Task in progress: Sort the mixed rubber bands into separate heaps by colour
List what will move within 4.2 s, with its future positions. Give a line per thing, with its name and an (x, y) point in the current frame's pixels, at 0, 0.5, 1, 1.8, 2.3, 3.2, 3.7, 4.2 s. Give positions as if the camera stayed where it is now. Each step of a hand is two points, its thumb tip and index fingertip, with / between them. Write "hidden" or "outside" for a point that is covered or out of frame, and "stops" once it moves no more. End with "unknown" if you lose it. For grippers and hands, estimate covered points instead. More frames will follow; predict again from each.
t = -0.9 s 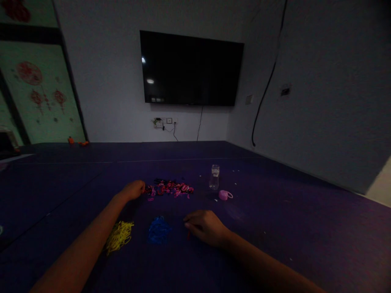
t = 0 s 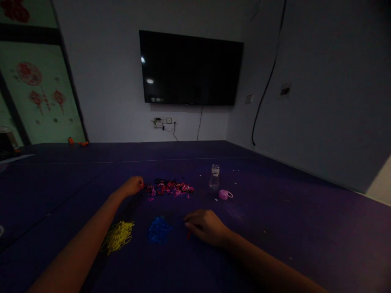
small bunch of red rubber bands: (142, 186) (149, 189) (149, 190) (146, 187) (145, 186) (140, 183) stops

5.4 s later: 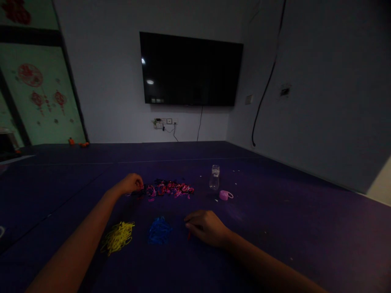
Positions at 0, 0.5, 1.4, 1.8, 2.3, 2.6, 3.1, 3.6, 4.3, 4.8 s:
small bunch of red rubber bands: (139, 184) (141, 192) (172, 205) (189, 211) (194, 218) hidden hidden hidden hidden hidden
left hand: (138, 189)/(142, 190) (136, 197)/(140, 198) (143, 197)/(146, 198) (183, 215)/(189, 217) (185, 221)/(191, 228) (183, 213)/(191, 218) (151, 191)/(155, 194) (155, 195)/(164, 196) stops
right hand: (187, 226)/(185, 233) (187, 226)/(186, 233) (191, 213)/(188, 219) (196, 204)/(196, 214) (196, 205)/(197, 219) (194, 208)/(194, 220) (186, 234)/(190, 242) (188, 220)/(194, 231) stops

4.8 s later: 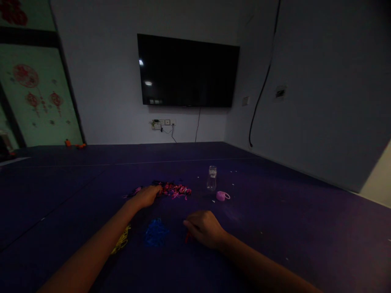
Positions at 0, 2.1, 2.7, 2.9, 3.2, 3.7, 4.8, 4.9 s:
small bunch of red rubber bands: hidden hidden hidden (143, 194) (142, 192) hidden hidden (135, 185)
left hand: (154, 195)/(160, 196) (145, 187)/(150, 190) (149, 190)/(147, 197) (142, 191)/(143, 195) (136, 194)/(142, 195) (137, 191)/(142, 193) unknown

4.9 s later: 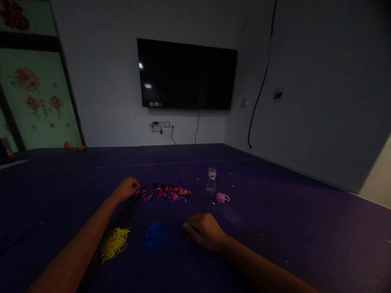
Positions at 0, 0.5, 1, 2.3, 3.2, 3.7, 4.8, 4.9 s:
small bunch of red rubber bands: (135, 187) (146, 191) (156, 194) (157, 196) (168, 191) hidden (193, 236) (193, 236)
left hand: (138, 188)/(140, 193) (159, 196)/(160, 200) (155, 198)/(160, 199) (154, 198)/(162, 197) (167, 193)/(173, 193) (188, 227)/(199, 224) (193, 231)/(202, 218) (193, 231)/(202, 219)
right hand: (184, 226)/(190, 236) (184, 226)/(191, 236) (184, 226)/(190, 236) (184, 226)/(190, 236) (197, 200)/(193, 213) (199, 198)/(194, 213) (197, 200)/(198, 217) (197, 200)/(198, 218)

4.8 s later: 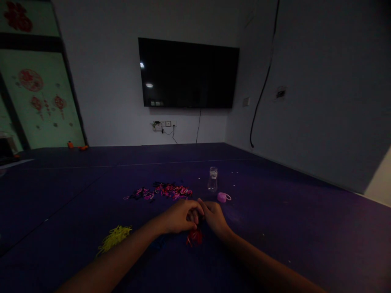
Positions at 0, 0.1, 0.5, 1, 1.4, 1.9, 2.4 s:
left hand: (194, 230)/(203, 218) (194, 230)/(203, 218) (170, 192)/(173, 192) (152, 194)/(150, 198) (154, 174)/(157, 175) (209, 279)/(199, 281) (213, 288)/(204, 284)
right hand: (198, 199)/(199, 216) (198, 199)/(200, 217) (198, 199)/(194, 213) (198, 199)/(194, 213) (199, 202)/(194, 202) (198, 192)/(193, 192) (196, 192)/(192, 191)

